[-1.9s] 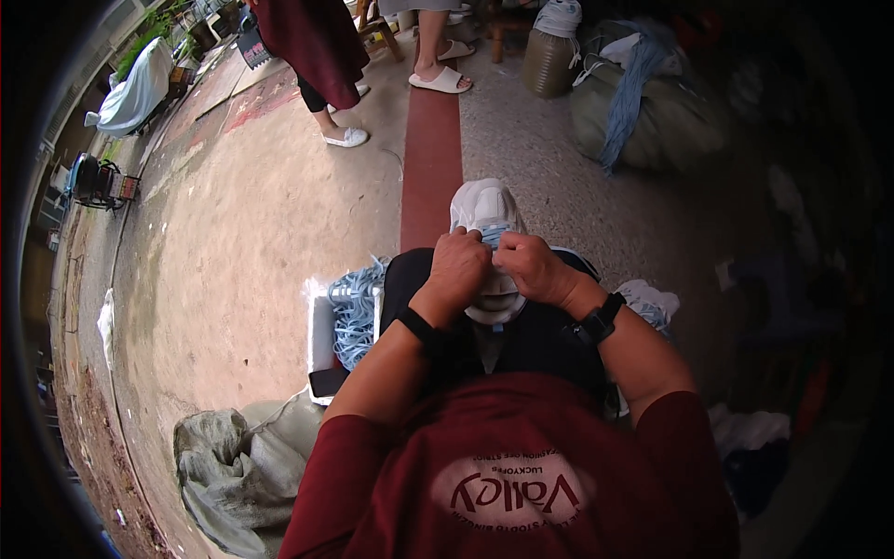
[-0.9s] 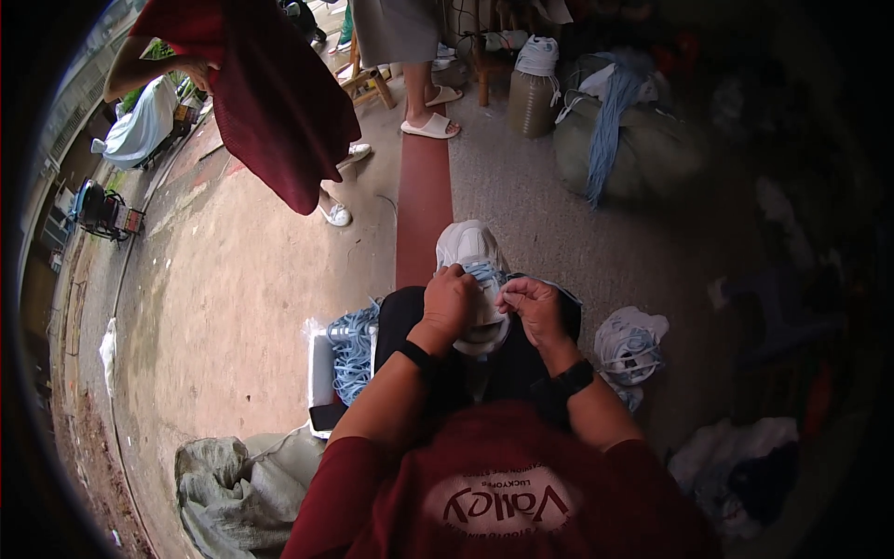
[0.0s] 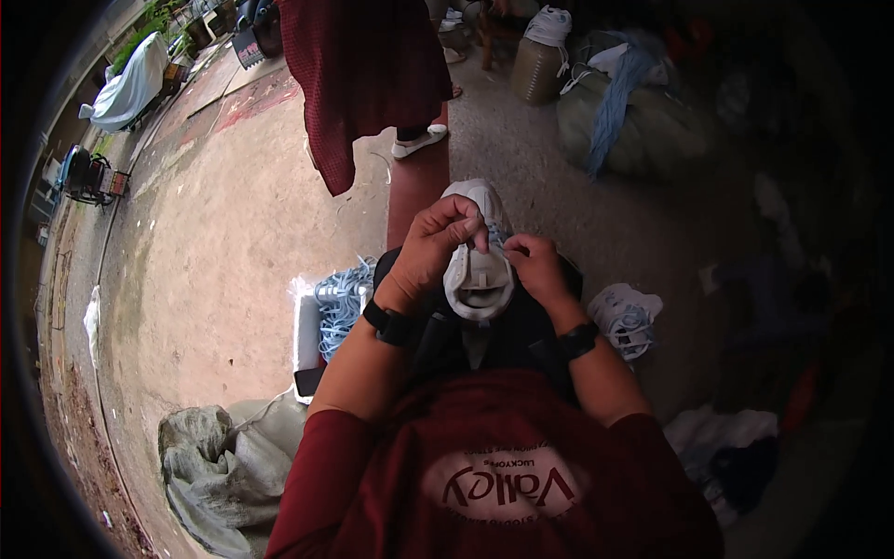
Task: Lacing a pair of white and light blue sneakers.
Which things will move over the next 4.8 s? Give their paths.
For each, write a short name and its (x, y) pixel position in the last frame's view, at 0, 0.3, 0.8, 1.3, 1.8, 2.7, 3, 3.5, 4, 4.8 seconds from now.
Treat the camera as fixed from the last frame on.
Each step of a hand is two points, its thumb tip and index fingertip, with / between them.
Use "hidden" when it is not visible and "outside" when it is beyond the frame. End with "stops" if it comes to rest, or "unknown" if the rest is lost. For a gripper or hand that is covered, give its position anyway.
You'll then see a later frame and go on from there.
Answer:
light blue shoelace: (494, 236) (476, 236) (470, 237) (479, 236) (487, 235) (492, 240) (495, 242) (472, 238) (481, 241) (484, 238)
left hand: (469, 215)/(473, 216) (480, 317)/(479, 321) (466, 308)/(469, 311) (471, 257)/(466, 254) (477, 253)/(466, 250) (475, 247)/(478, 235) (479, 248)/(481, 237) (435, 242)/(439, 242) (266, 276)/(270, 284) (461, 241)/(458, 242)
right hand: (506, 252)/(506, 248) (502, 253)/(502, 254) (495, 251)/(494, 250) (490, 253)/(489, 249) (489, 258)/(489, 250) (487, 262)/(485, 256) (484, 263)/(481, 252) (486, 248)/(483, 238) (672, 276)/(662, 287) (510, 233)/(508, 231)

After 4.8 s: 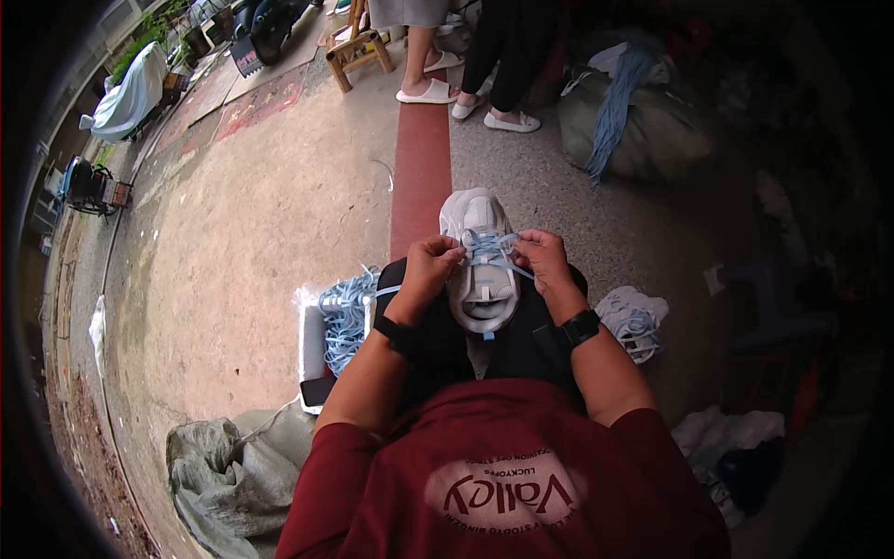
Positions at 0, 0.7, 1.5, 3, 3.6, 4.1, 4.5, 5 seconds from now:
left hand: (463, 251)/(460, 252) (452, 245)/(449, 246) (445, 255)/(432, 245) (462, 271)/(466, 262) (466, 267)/(471, 261) (459, 262)/(461, 270) (391, 277)/(385, 282) (412, 283)/(415, 275)
right hand: (512, 241)/(511, 239) (515, 244)/(510, 250) (524, 248)/(527, 245) (502, 256)/(497, 258) (500, 262)/(503, 264) (492, 254)/(503, 250) (530, 278)/(536, 276) (579, 293)/(582, 293)

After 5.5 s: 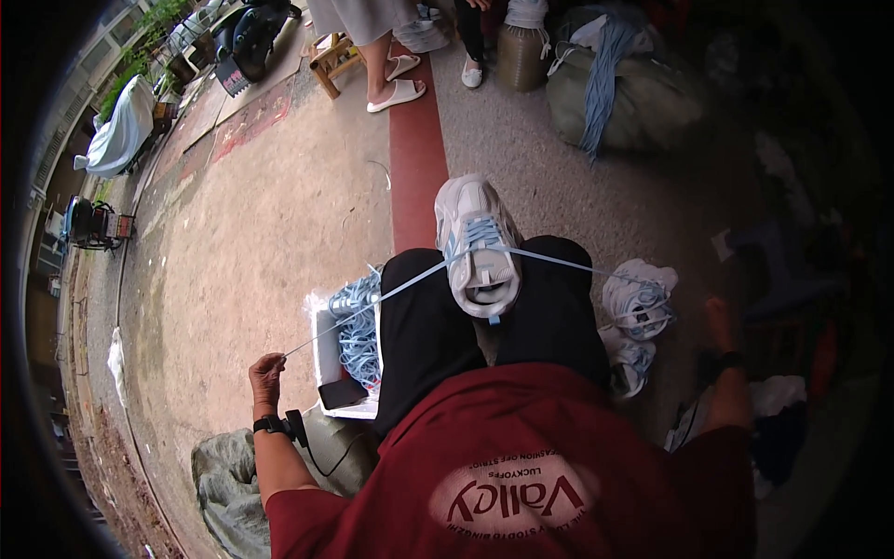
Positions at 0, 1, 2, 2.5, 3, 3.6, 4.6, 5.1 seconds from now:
left hand: (283, 359)/(281, 356) (451, 259)/(445, 260) (486, 259)/(482, 252) (456, 277)/(455, 276) (456, 251)/(455, 254) (466, 250)/(458, 251) (469, 254)/(462, 252) (442, 261)/(439, 262)
right hand: (706, 304)/(706, 310) (503, 238)/(509, 242) (496, 249)/(500, 249) (503, 250)/(507, 250) (480, 260)/(479, 257) (489, 255)/(477, 248) (575, 224)/(571, 242) (562, 253)/(570, 265)

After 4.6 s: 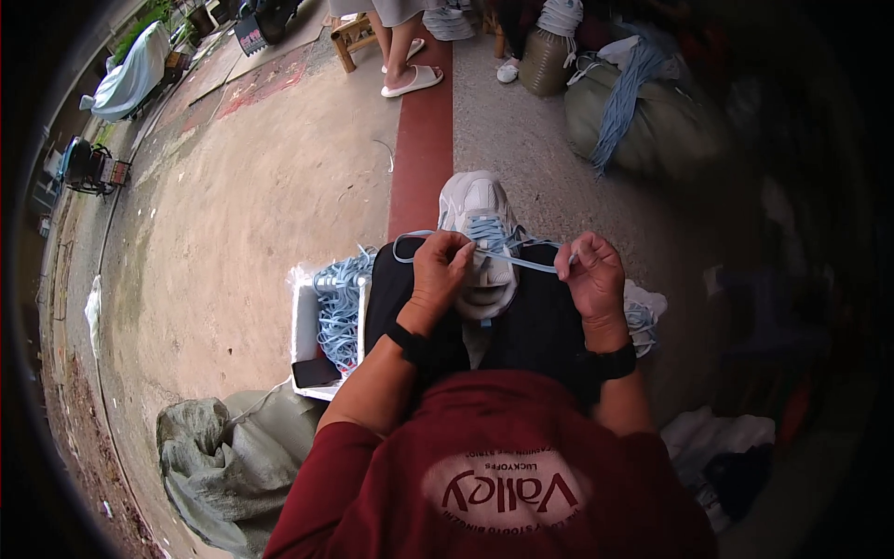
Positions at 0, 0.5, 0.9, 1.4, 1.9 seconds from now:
left hand: (471, 251)/(464, 247) (442, 253)/(439, 254) (341, 282)/(339, 283) (321, 291)/(324, 290) (316, 306)/(310, 310)
right hand: (587, 240)/(579, 257) (566, 266)/(572, 279) (615, 289)/(618, 284) (656, 303)/(657, 302) (631, 302)/(635, 306)

